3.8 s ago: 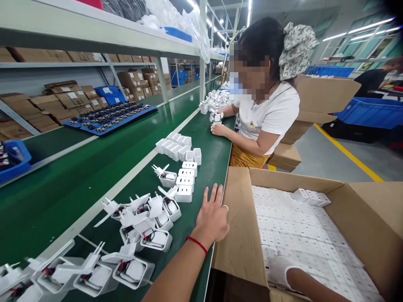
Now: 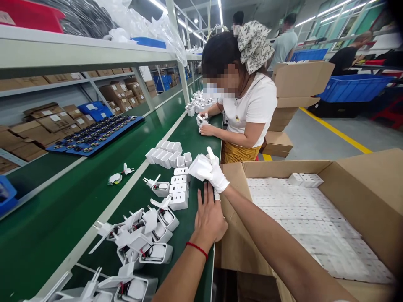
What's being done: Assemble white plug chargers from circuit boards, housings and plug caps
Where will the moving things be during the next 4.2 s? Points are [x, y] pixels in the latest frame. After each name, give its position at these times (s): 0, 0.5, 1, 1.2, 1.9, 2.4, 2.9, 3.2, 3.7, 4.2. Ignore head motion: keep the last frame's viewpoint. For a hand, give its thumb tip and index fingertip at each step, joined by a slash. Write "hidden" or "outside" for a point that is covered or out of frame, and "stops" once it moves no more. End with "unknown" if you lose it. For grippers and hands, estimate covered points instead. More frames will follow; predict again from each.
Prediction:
bunch of white charger housings: [201, 168] [202, 171] [207, 171] [206, 167] [199, 160] [200, 153] stops
white charger housing: [181, 173] [181, 173] [181, 173] [181, 173] [181, 173] [178, 177] [188, 172] [188, 172] [189, 171] [185, 170]
white charger housing: [179, 180] [179, 180] [179, 180] [179, 180] [179, 180] [178, 183] [193, 180] [195, 178] [207, 171] hidden
left hand: [221, 219]/[218, 197] [218, 212]/[209, 192] [220, 210]/[211, 196] [221, 210]/[211, 198] [221, 210]/[211, 198] [222, 210]/[214, 191] [221, 209]/[214, 185] [220, 207]/[215, 186] [218, 207]/[213, 197] [220, 208]/[216, 190]
right hand: [196, 172]/[208, 147] [196, 186]/[203, 155] [202, 183]/[205, 161] [206, 184]/[210, 160] [199, 173]/[193, 162] [181, 181]/[170, 180] [201, 182]/[188, 174] [198, 181]/[193, 172] [209, 178]/[211, 170] [188, 171]/[180, 167]

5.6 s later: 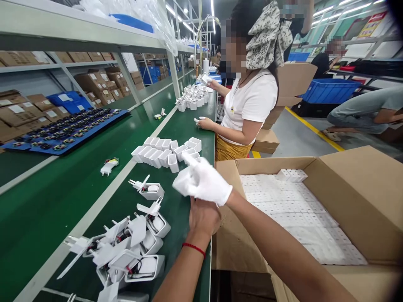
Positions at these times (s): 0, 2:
pair of white charger housings: [185, 180] [190, 166]
right hand: [185, 188]/[180, 159] [242, 224]/[244, 222]

